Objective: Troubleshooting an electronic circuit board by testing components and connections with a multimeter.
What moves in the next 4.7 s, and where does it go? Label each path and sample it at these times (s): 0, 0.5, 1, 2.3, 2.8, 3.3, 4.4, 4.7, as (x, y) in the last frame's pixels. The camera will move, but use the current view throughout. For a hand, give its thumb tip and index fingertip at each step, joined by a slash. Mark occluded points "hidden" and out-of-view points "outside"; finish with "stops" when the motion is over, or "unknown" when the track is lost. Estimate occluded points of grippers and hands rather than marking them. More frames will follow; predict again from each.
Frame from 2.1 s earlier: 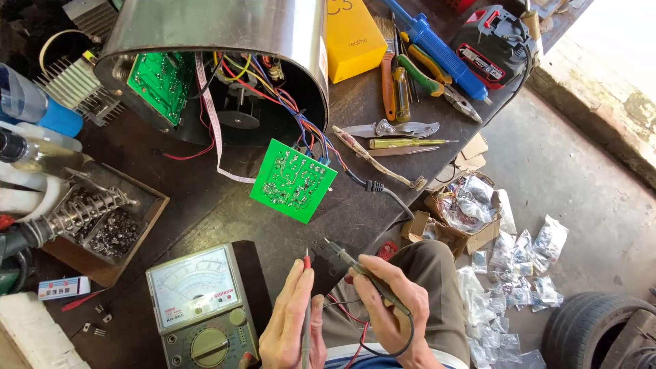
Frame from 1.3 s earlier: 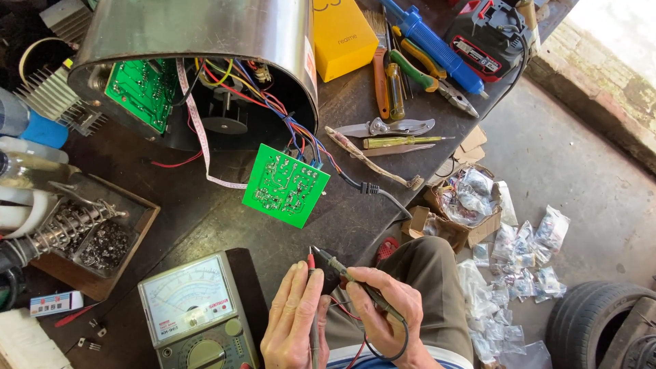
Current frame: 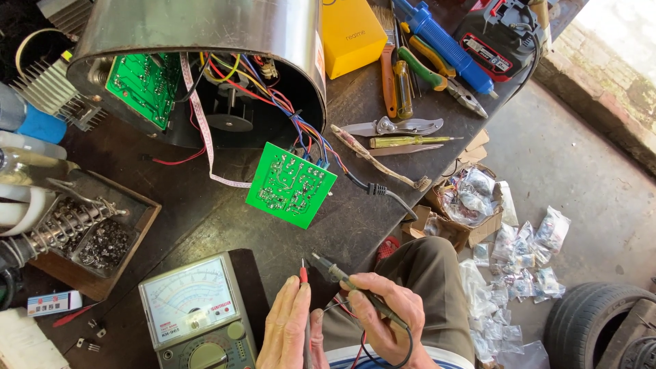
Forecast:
red multimeter probe: (305, 315) (301, 330) (298, 332) (294, 323) stops
black multimeter probe: (360, 290) (352, 291) (347, 296) stops
left hand: (311, 313)/(307, 285) (310, 339)/(299, 309) (310, 340)/(296, 321) (306, 325)/(289, 304) stops
right hand: (355, 294)/(354, 279) (341, 295)/(343, 282) (339, 298)/(339, 288) stops

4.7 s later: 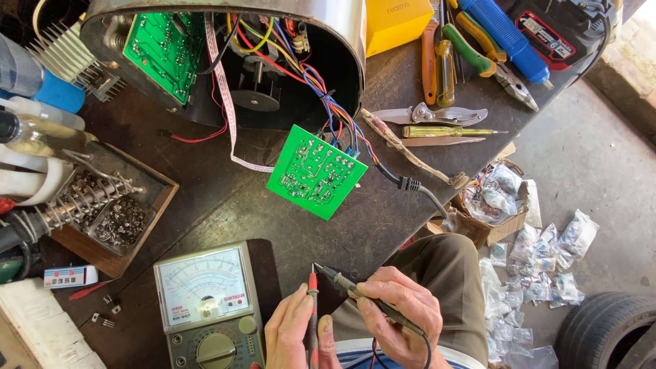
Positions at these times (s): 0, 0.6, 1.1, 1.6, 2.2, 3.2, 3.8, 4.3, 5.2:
red multimeter probe: (313, 316) (311, 316) (299, 323) (296, 318) (299, 315) (300, 312) stops
black multimeter probe: (369, 298) (387, 290) (371, 280) (371, 305) (368, 305) stops
left hand: (327, 318)/(309, 296) (323, 321)/(311, 296) (312, 312)/(295, 289) (308, 306)/(299, 293) (311, 299)/(308, 291) (312, 295)/(309, 289) stops
right hand: (363, 298)/(361, 287) (394, 297)/(381, 288) (375, 298)/(352, 263) (345, 306)/(339, 287) (341, 290)/(341, 282) (336, 287)/(339, 281) stops

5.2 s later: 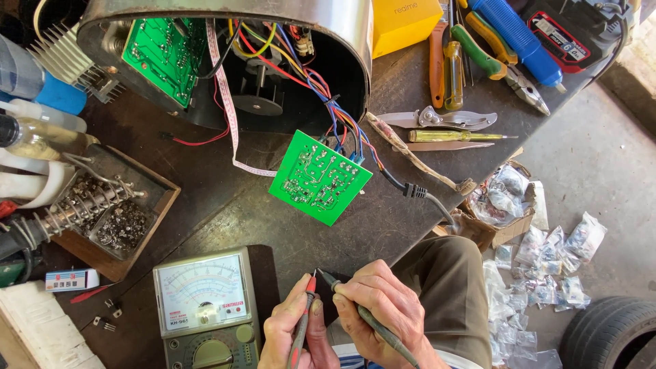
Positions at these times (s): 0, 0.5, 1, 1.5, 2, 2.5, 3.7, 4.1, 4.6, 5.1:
black multimeter probe: (367, 314) (370, 307) (370, 298) (373, 300) stops
right hand: (338, 295)/(341, 290) (340, 287)/(343, 286) (340, 280)/(341, 284) stops

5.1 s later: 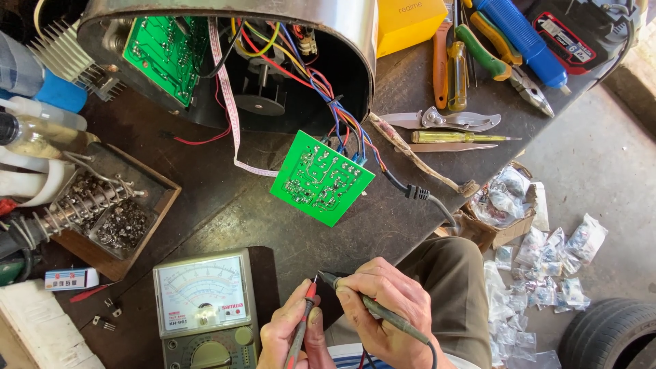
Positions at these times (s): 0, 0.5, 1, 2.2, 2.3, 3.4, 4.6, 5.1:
black multimeter probe: (374, 306) (374, 307) (373, 306) (373, 294) (374, 294) (374, 295) (370, 253) (371, 255)
right hand: (343, 285)/(343, 287) (342, 286)/(343, 286) (342, 286)/(343, 286) (343, 281)/(340, 281) (344, 280)/(340, 283) (345, 279)/(342, 284) (339, 254)/(340, 261) (338, 255)/(340, 261)

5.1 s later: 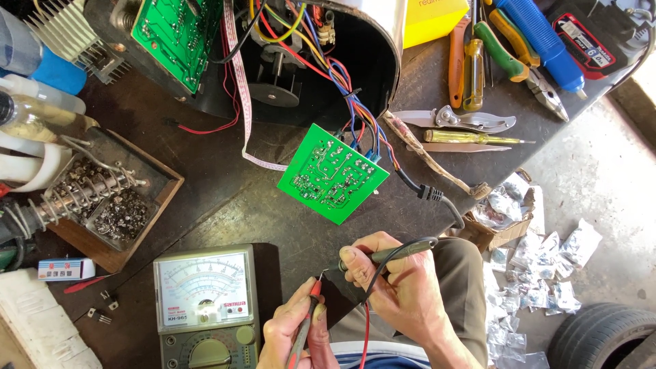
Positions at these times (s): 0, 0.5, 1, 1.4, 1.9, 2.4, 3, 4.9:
red multimeter probe: (306, 321) (307, 321) (306, 331) (351, 350) (398, 337) (404, 363) (416, 364) hidden
black multimeter probe: (382, 255) (384, 256) (382, 260) (402, 296) (422, 300) (433, 325) (444, 331) (376, 350)
left hand: (316, 310)/(311, 299) (317, 308)/(310, 300) (319, 316)/(314, 304) outside/(358, 367) (143, 364)/(130, 349) (127, 309)/(133, 295) (131, 305)/(126, 309) unknown
right hand: (348, 254)/(350, 260) (349, 255)/(350, 261) (362, 251)/(354, 260) (391, 333)/(373, 301) (408, 350)/(409, 323) (403, 362)/(414, 354) (418, 367)/(431, 356) (346, 330)/(345, 325)

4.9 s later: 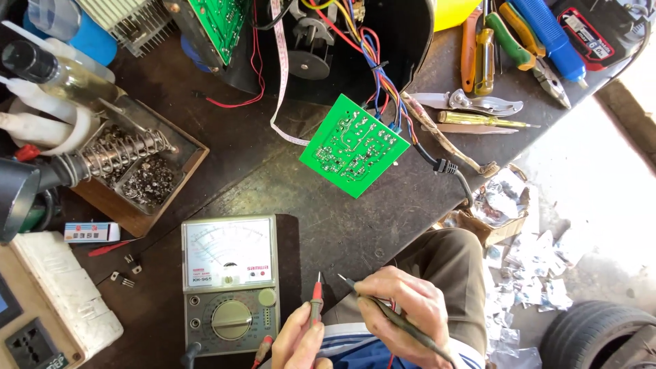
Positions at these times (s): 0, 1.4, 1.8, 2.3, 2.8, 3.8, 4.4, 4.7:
red multimeter probe: hidden (315, 319) (314, 318) (314, 318) (314, 317) (316, 305) stops
black multimeter probe: (390, 313) (377, 300) (383, 302) (381, 297) (380, 292) (383, 290) (384, 283) (382, 283)
right hand: (360, 295)/(360, 290) (347, 293)/(350, 278) (353, 291)/(355, 282) (351, 288)/(352, 277) (351, 283)/(354, 273) (354, 277)/(355, 269) (357, 271)/(357, 261) (356, 273)/(356, 263)

